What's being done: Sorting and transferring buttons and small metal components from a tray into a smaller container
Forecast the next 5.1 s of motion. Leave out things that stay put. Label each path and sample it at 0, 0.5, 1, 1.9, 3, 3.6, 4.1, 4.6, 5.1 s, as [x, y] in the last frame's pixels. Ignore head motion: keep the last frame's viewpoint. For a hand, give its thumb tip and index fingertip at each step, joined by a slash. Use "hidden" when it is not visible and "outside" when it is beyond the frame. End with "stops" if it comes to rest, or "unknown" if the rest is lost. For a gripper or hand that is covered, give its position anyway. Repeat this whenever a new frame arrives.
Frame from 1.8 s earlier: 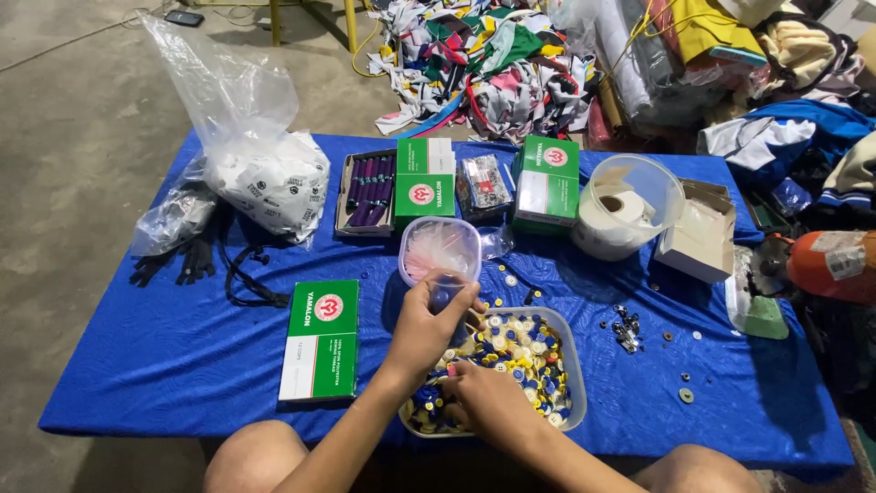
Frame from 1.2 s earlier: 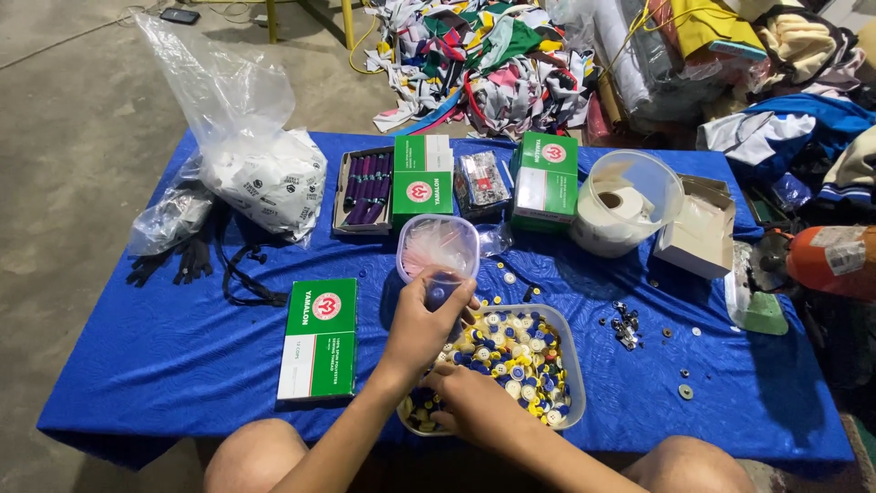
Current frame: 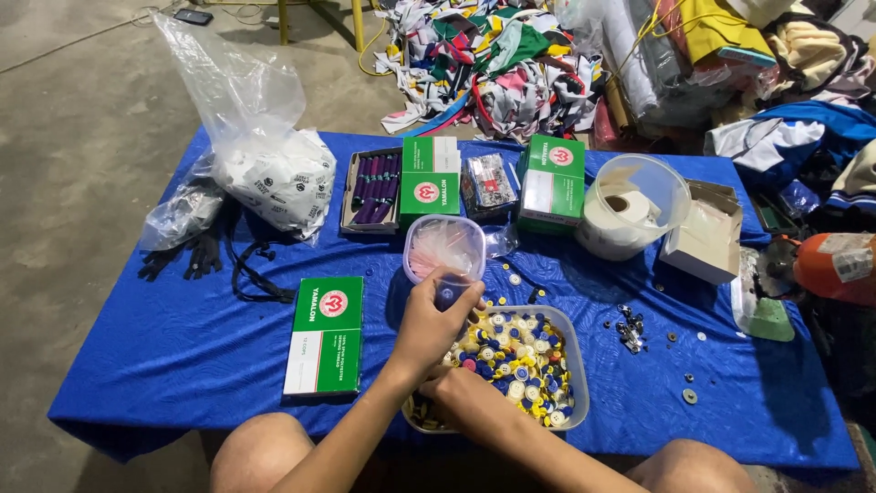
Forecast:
small clear zip bag with blue buttons: [449, 292] [451, 300] [482, 323] [493, 344] [497, 342] [498, 344] [495, 339] [497, 336] [499, 328]
blue button: hidden [470, 348] [524, 323] [506, 339] hidden hidden hidden hidden hidden
left hand: [480, 285]/[476, 288] [480, 297]/[473, 301] [497, 334]/[488, 327] [497, 361]/[496, 343] [512, 359]/[510, 335] [501, 357]/[510, 334] [498, 357]/[508, 321] [508, 353]/[509, 324] [516, 346]/[511, 323]
right hand: [441, 398]/[424, 401] [460, 359]/[459, 361] [511, 331]/[501, 322] [499, 349]/[500, 338] [505, 333]/[497, 323] [504, 335]/[499, 323] [508, 331]/[496, 319] [516, 336]/[494, 320] [514, 328]/[504, 306]

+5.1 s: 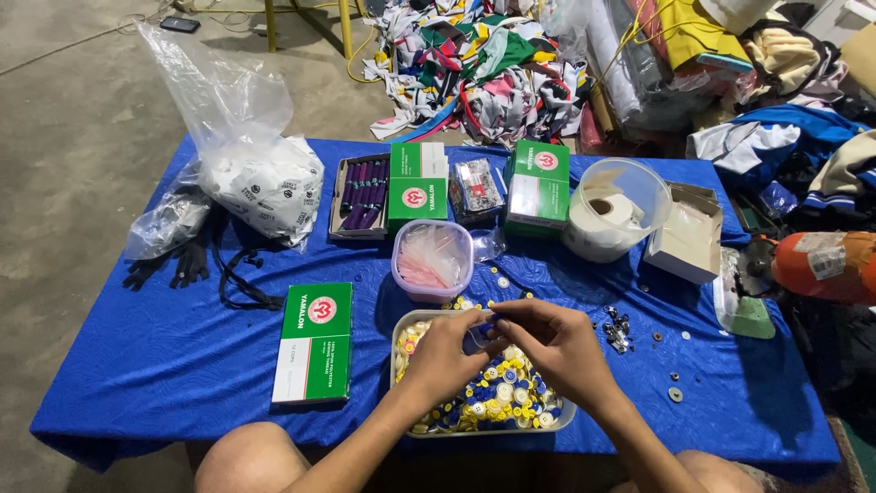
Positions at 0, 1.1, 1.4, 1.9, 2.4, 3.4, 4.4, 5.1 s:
small clear zip bag with blue buttons: [485, 330] [489, 319] [531, 310] [491, 285] [490, 277] [481, 248] [489, 241] [489, 241]
small clear zip bag: hidden hidden hidden hidden hidden [437, 252] [472, 287] [494, 263]
left hand: [502, 348]/[497, 325] [517, 324]/[515, 318] [554, 323]/[557, 300] [519, 284]/[517, 272] [493, 266]/[494, 248] [442, 261]/[441, 246] [485, 270]/[474, 270] [484, 297]/[476, 269]
right hand: [499, 329]/[489, 308] [508, 324]/[497, 309] [553, 276]/[542, 274] [515, 277]/[509, 268] [514, 261]/[510, 253] [471, 264]/[473, 264] [491, 281]/[488, 263] [521, 262]/[519, 250]

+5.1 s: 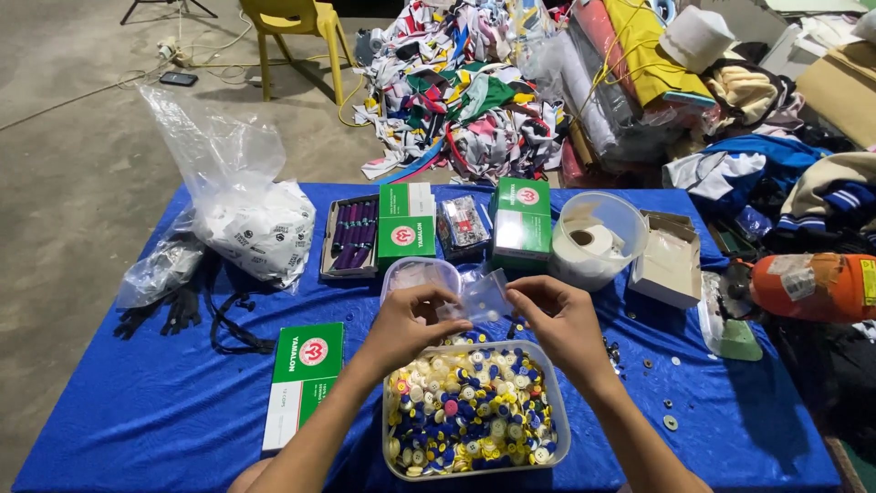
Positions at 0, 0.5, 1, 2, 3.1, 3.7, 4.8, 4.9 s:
small clear zip bag: [479, 297] [476, 299] [454, 335] [466, 325] [455, 333] [435, 307] stops
left hand: [471, 330]/[463, 304] [454, 294]/[463, 297] [470, 304]/[485, 322] [474, 324]/[481, 314] [460, 322]/[468, 323] [459, 319]/[450, 294] [456, 321]/[449, 282] [456, 320]/[448, 278]
right hand: [505, 295]/[503, 284] [505, 297]/[504, 289] [470, 329]/[468, 317] [483, 319]/[476, 316] [471, 336]/[463, 328] [427, 432]/[413, 417] [419, 417]/[412, 399] [436, 400]/[430, 388]

